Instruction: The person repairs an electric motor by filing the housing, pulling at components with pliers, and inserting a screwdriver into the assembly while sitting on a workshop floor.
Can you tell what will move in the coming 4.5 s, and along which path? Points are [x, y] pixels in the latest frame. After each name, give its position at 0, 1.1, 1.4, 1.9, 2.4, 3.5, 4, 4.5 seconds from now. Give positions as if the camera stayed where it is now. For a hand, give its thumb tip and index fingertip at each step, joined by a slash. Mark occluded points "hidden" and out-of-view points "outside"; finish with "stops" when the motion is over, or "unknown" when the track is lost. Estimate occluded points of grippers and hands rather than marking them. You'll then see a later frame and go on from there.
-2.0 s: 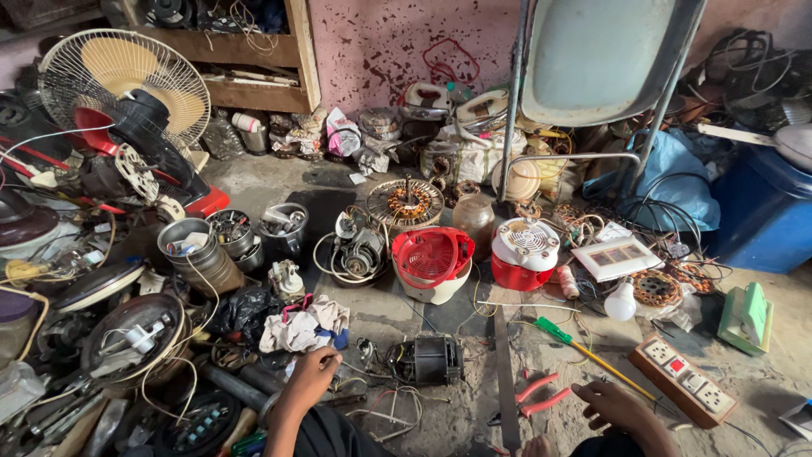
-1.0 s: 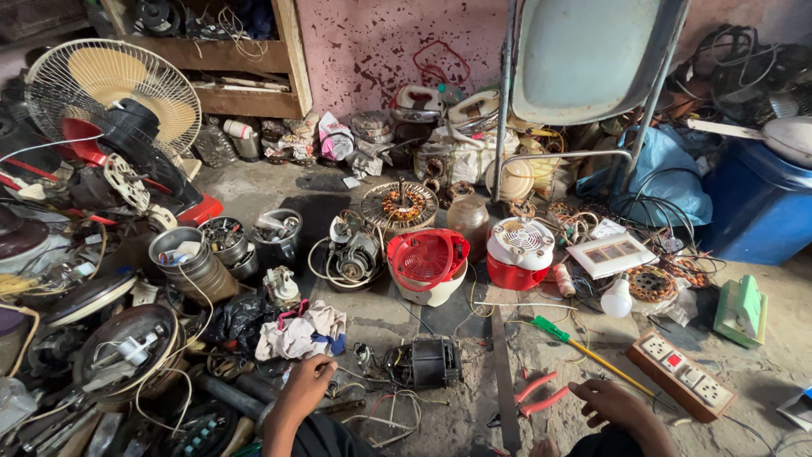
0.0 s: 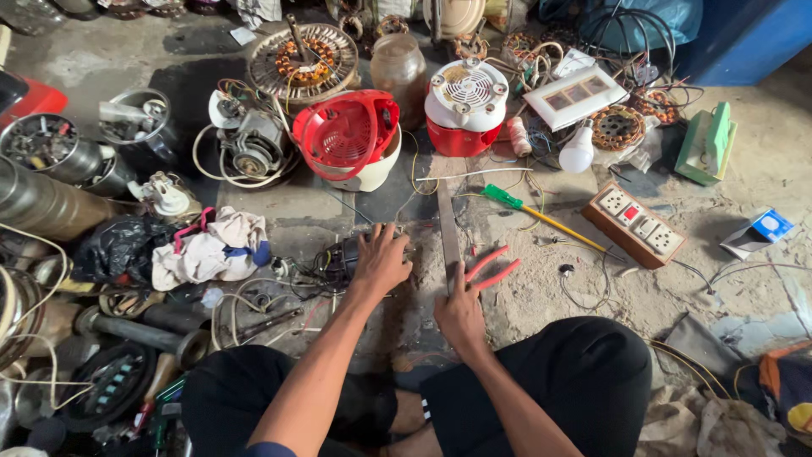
black electric motor: [359, 259] [355, 259] [355, 262] [343, 249] [356, 257] [351, 262] [353, 258] [349, 264]
long flat metal file: [450, 248] [400, 261] [395, 257] [443, 269] [419, 253] [253, 247] [226, 262] [239, 228]
left hand: [409, 263]/[405, 239] [401, 265]/[403, 261] [403, 265]/[404, 258] [354, 226]/[353, 221] [355, 240]/[355, 234] [365, 252]/[369, 236] [358, 246]/[361, 230] [364, 252]/[367, 240]
right hand: [441, 298]/[465, 262] [416, 316]/[424, 298] [413, 305]/[420, 289] [454, 314]/[453, 300] [449, 316]/[455, 295] [363, 325]/[371, 282] [358, 333]/[360, 287] [360, 306]/[366, 260]

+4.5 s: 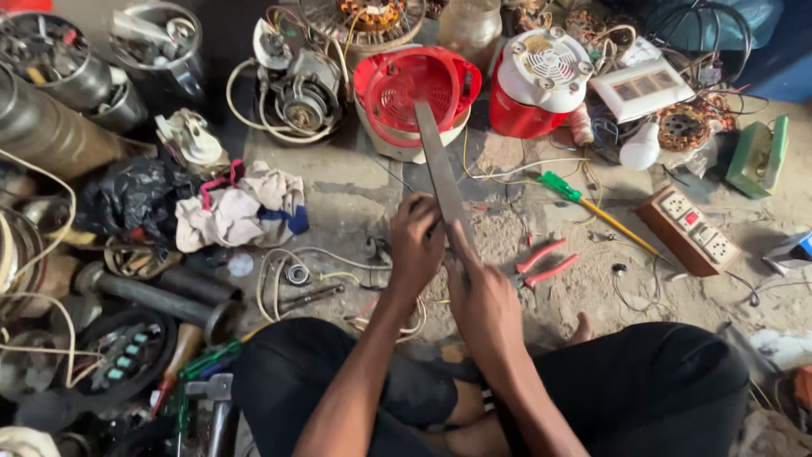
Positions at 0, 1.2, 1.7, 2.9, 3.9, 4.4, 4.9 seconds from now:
black electric motor: [428, 234] [439, 234] [432, 226] [447, 237] [444, 233] [443, 232] [435, 225]
long flat metal file: [443, 184] [464, 216] [449, 163] [463, 197] [461, 192] [462, 192] [450, 180]
right hand: [456, 281]/[465, 231] [470, 266]/[475, 219] [467, 273]/[472, 226] [469, 290]/[477, 239] [467, 292]/[475, 236] [467, 288]/[475, 234] [467, 284]/[474, 234]

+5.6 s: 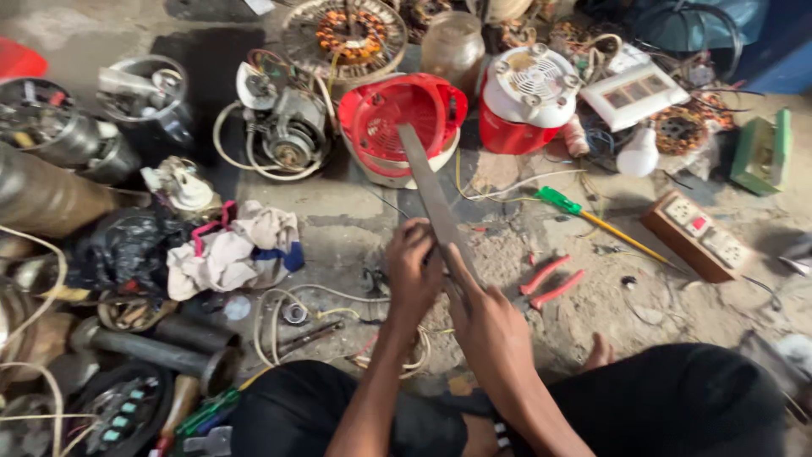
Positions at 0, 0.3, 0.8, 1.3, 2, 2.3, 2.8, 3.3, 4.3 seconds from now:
long flat metal file: [433, 199] [453, 237] [440, 191] [451, 236] [449, 223] [448, 186] [461, 205] [447, 207] [448, 252]
left hand: [441, 250]/[444, 236] [445, 244]/[447, 229] [447, 246]/[449, 233] [446, 242]/[448, 227] [443, 241]/[447, 227] [453, 241]/[454, 229] [454, 238]/[452, 230] [444, 244]/[446, 228] [436, 242]/[440, 227]
right hand: [457, 304]/[457, 248] [471, 337]/[472, 277] [463, 293]/[467, 244] [479, 344]/[479, 287] [477, 334]/[477, 278] [469, 278]/[473, 234] [476, 303]/[486, 253] [464, 309]/[468, 258] [470, 354]/[471, 296]

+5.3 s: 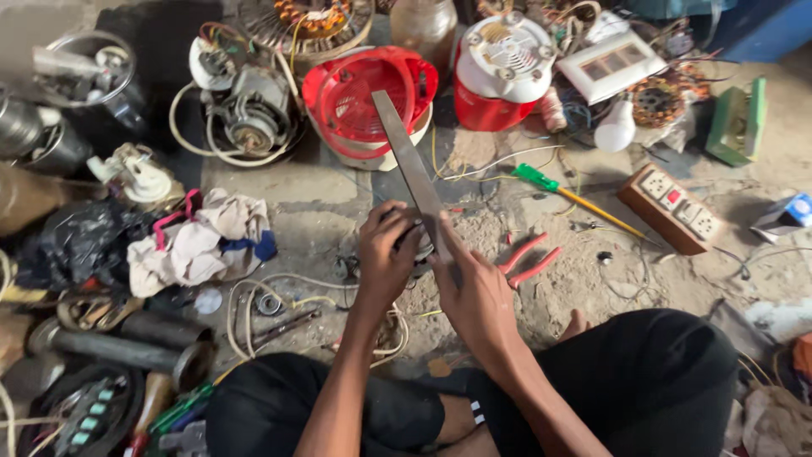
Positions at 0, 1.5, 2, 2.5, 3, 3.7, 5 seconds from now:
long flat metal file: [411, 171] [419, 196] [425, 222] [409, 168] [415, 197] [403, 186] [426, 205]
right hand: [440, 263]/[449, 211] [439, 293]/[443, 246] [441, 317]/[442, 269] [428, 268]/[431, 225] [437, 295]/[437, 248] [424, 283]/[424, 233] [442, 303]/[443, 254]

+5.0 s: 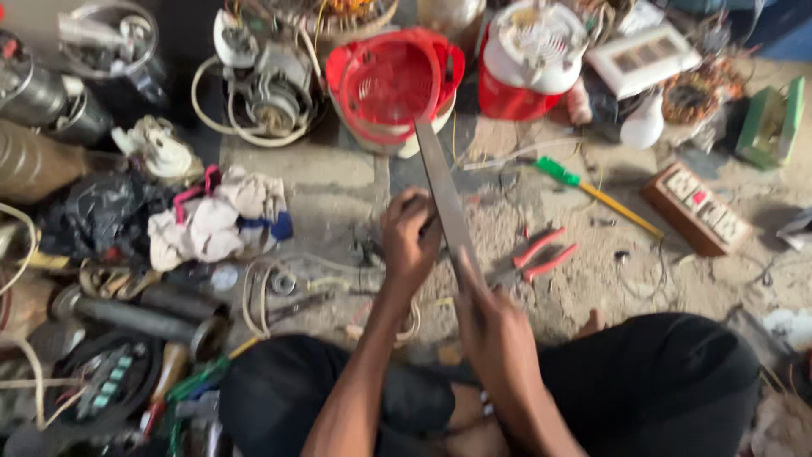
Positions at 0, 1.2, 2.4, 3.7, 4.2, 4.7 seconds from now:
black electric motor: [422, 231] [419, 235] [432, 232] [421, 234] [436, 241] [422, 245]
long flat metal file: [445, 199] [430, 164] [491, 213] [441, 186] [454, 161] [456, 225]
left hand: [437, 222]/[437, 210] [436, 227]/[436, 209] [442, 217]/[441, 207] [439, 221]/[439, 206] [456, 231]/[455, 215] [449, 230]/[448, 218]
right hand: [459, 298]/[461, 250] [447, 260]/[449, 215] [497, 317]/[508, 273] [451, 286]/[457, 238] [466, 264]/[473, 218] [470, 310]/[475, 262]

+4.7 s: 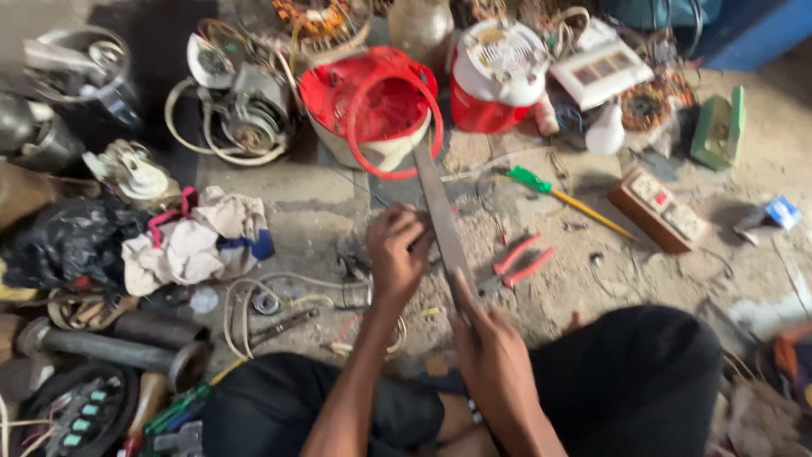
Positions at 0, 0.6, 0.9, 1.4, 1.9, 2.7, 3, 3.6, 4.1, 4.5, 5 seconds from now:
black electric motor: [410, 248] [413, 241] [405, 244] [398, 237] [397, 236] [403, 242] [405, 237] [400, 230] [394, 233] [387, 250] [392, 246]
long flat metal file: [441, 226] [423, 164] [415, 163] [401, 181] [425, 226] [427, 222] [423, 226] [468, 199] [530, 207] [539, 209] [533, 215]
left hand: [435, 232]/[434, 220] [427, 225]/[428, 210] [429, 232]/[424, 216] [408, 217]/[404, 202] [408, 218]/[406, 203] [416, 226]/[412, 212] [415, 224]/[411, 207] [411, 215]/[404, 204] [396, 211]/[392, 203] [413, 228]/[407, 221] [441, 230]/[432, 226]
right hand: [459, 308]/[461, 261] [439, 259]/[441, 212] [432, 264]/[436, 220] [425, 283]/[426, 231] [446, 312]/[445, 260] [444, 313]/[445, 266] [444, 311]/[444, 260] [491, 296]/[504, 257] [531, 276]/[530, 251] stops

